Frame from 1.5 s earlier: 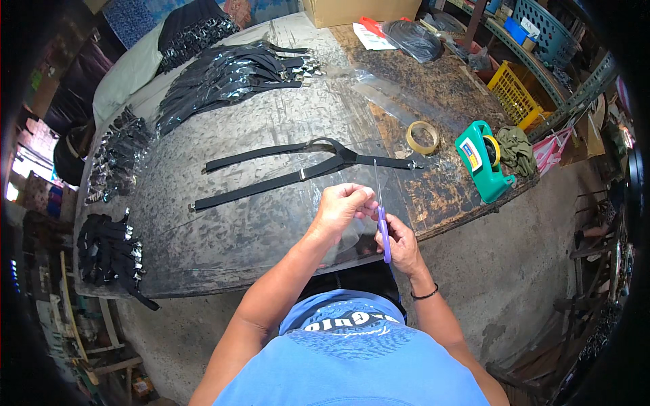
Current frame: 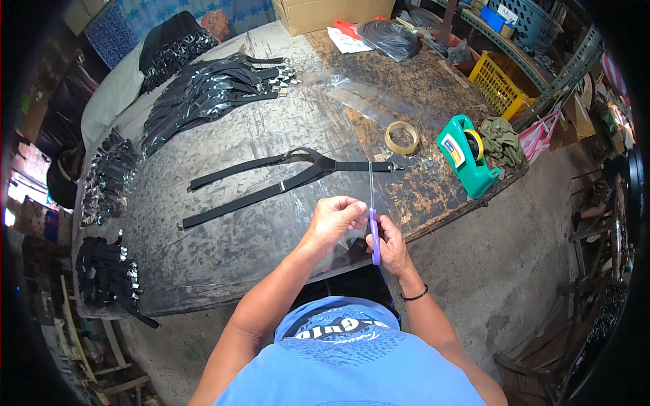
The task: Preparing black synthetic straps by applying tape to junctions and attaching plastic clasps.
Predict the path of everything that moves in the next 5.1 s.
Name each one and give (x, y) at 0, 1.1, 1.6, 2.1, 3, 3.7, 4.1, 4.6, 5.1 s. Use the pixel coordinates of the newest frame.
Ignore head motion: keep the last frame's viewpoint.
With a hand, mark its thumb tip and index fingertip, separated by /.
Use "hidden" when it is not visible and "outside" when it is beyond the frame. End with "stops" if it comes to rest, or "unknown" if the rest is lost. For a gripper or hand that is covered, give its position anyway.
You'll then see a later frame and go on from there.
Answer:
purple-handled scissors: (374, 220) (379, 217) (407, 201) (442, 178) stops
clear plastic sleeve: (320, 221) (323, 216) (327, 212) (308, 215) (291, 194) (293, 197) (290, 231) (259, 265) (238, 251)
left hand: (363, 204)/(364, 209) (369, 202)/(372, 207) (368, 199)/(368, 204) (297, 181)/(305, 183) (289, 184)/(298, 183) (294, 190)/(302, 189) (360, 197)/(365, 198) (317, 267)/(315, 261) (154, 276)/(152, 273)
right hand: (366, 237)/(366, 219) (371, 231)/(370, 215) (402, 209)/(399, 205) (445, 186)/(450, 180) (403, 192)/(414, 166) (401, 192)/(412, 169) (416, 174)/(424, 154) (454, 156)/(450, 156) (396, 176)/(392, 176)

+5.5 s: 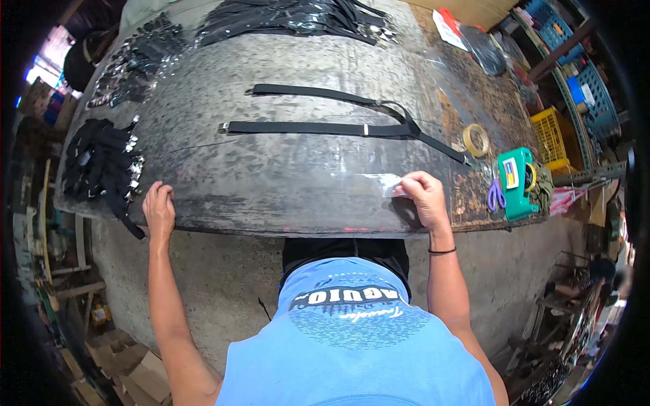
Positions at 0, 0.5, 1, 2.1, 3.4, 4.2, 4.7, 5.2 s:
black Y-shaped suspenders: (396, 129) (396, 129) (396, 129) (397, 130) (401, 121) (394, 114) (390, 109) (386, 108)
clear plastic sleeve: (330, 187) (340, 185) (376, 179) (264, 178) (331, 159) (336, 166) (338, 162) (340, 159)
left hand: (164, 197)/(164, 188) (371, 183)/(369, 145) (387, 186)/(381, 184) (272, 172)/(273, 173) (338, 166)/(331, 163) (345, 168)/(343, 165) (344, 162)/(344, 159) (347, 170)/(344, 163)
right hand: (404, 181)/(401, 180) (397, 192)/(397, 158) (401, 183)/(402, 182) (271, 114)/(270, 111) (376, 163)/(374, 153) (389, 157)/(375, 139) (382, 150)/(372, 136) (383, 145)/(374, 135)

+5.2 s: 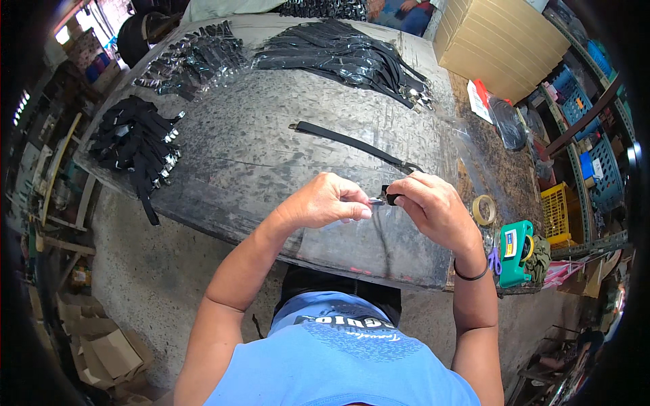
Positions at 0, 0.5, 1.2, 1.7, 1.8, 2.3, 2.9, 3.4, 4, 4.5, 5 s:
black Y-shaped suspenders: (409, 170) (410, 172) (410, 173) (407, 171) (406, 170) (406, 170) (409, 171) (399, 179) (392, 180) (395, 177) (426, 185)
clear plastic sleeve: (363, 206) (362, 214) (362, 216) (366, 210) (367, 210) (368, 209) (372, 209) (377, 203) hidden hidden (345, 211)
left hand: (367, 216)/(365, 210) (363, 223)/(362, 215) (366, 216)/(365, 215) (371, 213)/(369, 207) (372, 213)/(370, 206) (374, 209)/(374, 203) (376, 214)/(376, 208) (390, 213)/(389, 210) (373, 210)/(373, 204) (394, 224)/(394, 215) (358, 216)/(350, 213)
right hand: (401, 201)/(396, 191) (406, 203)/(398, 195) (403, 209)/(396, 200) (402, 204)/(394, 195) (400, 203)/(393, 194) (403, 201)/(399, 188) (404, 208)/(403, 193) (400, 207)/(398, 186) (403, 204)/(400, 190) (408, 207)/(405, 188) (383, 207)/(381, 198)

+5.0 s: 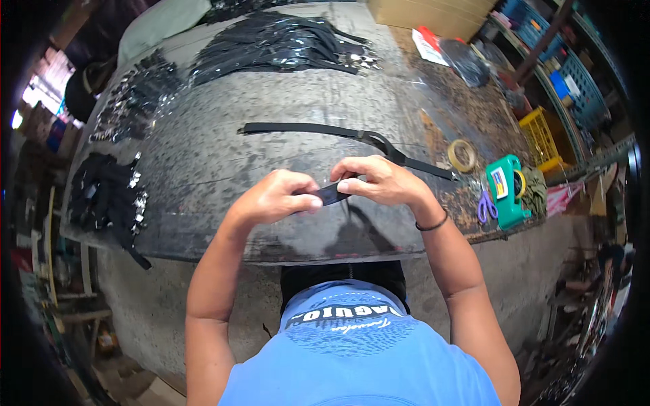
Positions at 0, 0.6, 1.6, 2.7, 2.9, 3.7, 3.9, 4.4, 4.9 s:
black Y-shaped suspenders: (381, 150) (384, 160) (375, 177) (378, 188) (379, 190) (380, 179) stops
clear plastic sleeve: (305, 203) (289, 201) (236, 212) (245, 215) (248, 213) (244, 215) (253, 211) (251, 214) (253, 217)
left hand: (319, 204)/(311, 204) (314, 201)/(311, 201) (290, 211)/(285, 212) (316, 206)/(311, 205) (324, 205)/(319, 204) (329, 207)/(324, 208) (341, 204)/(335, 204) (342, 204)/(334, 206) (336, 210)/(329, 209)
right hand: (341, 188)/(337, 178) (329, 188)/(329, 182) (310, 204)/(312, 195) (403, 190)/(406, 175) (400, 195)/(401, 178) (361, 217)/(358, 198) (364, 214)/(360, 196) (368, 214)/(358, 203) (360, 203)/(361, 195)

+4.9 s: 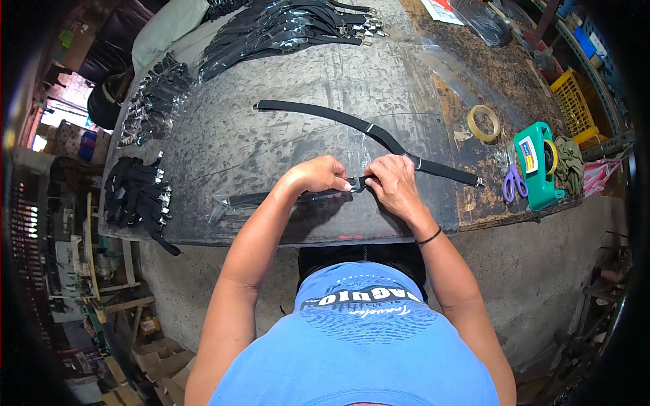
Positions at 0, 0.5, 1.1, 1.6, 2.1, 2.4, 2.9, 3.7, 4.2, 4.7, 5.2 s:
clear plastic sleeve: (269, 199) (274, 196) (290, 191) (295, 192) (289, 194) (281, 193) (281, 198) (301, 193) stops
clear plastic sleeve: hidden hidden hidden hidden hidden hidden hidden hidden (379, 90) (341, 92) (342, 122)
left hand: (347, 189)/(340, 187) (362, 180)/(356, 176) (267, 177)/(259, 167) (228, 208)/(223, 192) (218, 210)/(213, 205) (198, 209)/(196, 206) (212, 206)/(203, 195) (244, 205)/(230, 188) (258, 219)/(256, 219) (265, 219)/(253, 212) (311, 170)/(298, 133)
right hand: (370, 181)/(370, 172) (372, 176)/(371, 171) (371, 172)/(382, 175) (383, 172)/(395, 175) (384, 170)/(394, 175) (386, 167)/(393, 172) (384, 172)/(392, 176) (423, 159)/(429, 160) (452, 91)/(454, 91) (408, 87)/(411, 80) (344, 155)/(348, 148)

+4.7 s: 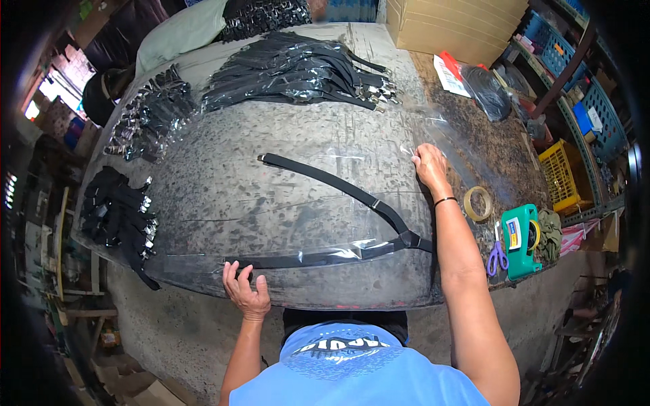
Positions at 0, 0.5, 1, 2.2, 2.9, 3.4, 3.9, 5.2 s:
black Y-shaped suspenders: (397, 240) (397, 240) (397, 240) (397, 240) (397, 240) (397, 240) (397, 240) (364, 216)
clear plastic sleeve: (350, 157) (352, 194) (354, 248) (293, 250) (281, 246) (145, 189) (161, 129) (242, 169)
left hand: (260, 276)/(248, 267) (323, 245)/(316, 207) (346, 251)/(358, 236) (333, 284)/(335, 280) (332, 275)/(337, 270) (71, 189)/(77, 185) (138, 148)/(143, 147) (255, 179)/(256, 181)
right hand: (413, 159)/(417, 153) (356, 234)/(362, 229) (367, 267)/(376, 258) (336, 281)/(342, 272) (321, 268)/(329, 260) (281, 215)/(286, 192) (237, 198)/(225, 192) (294, 177)/(297, 162)

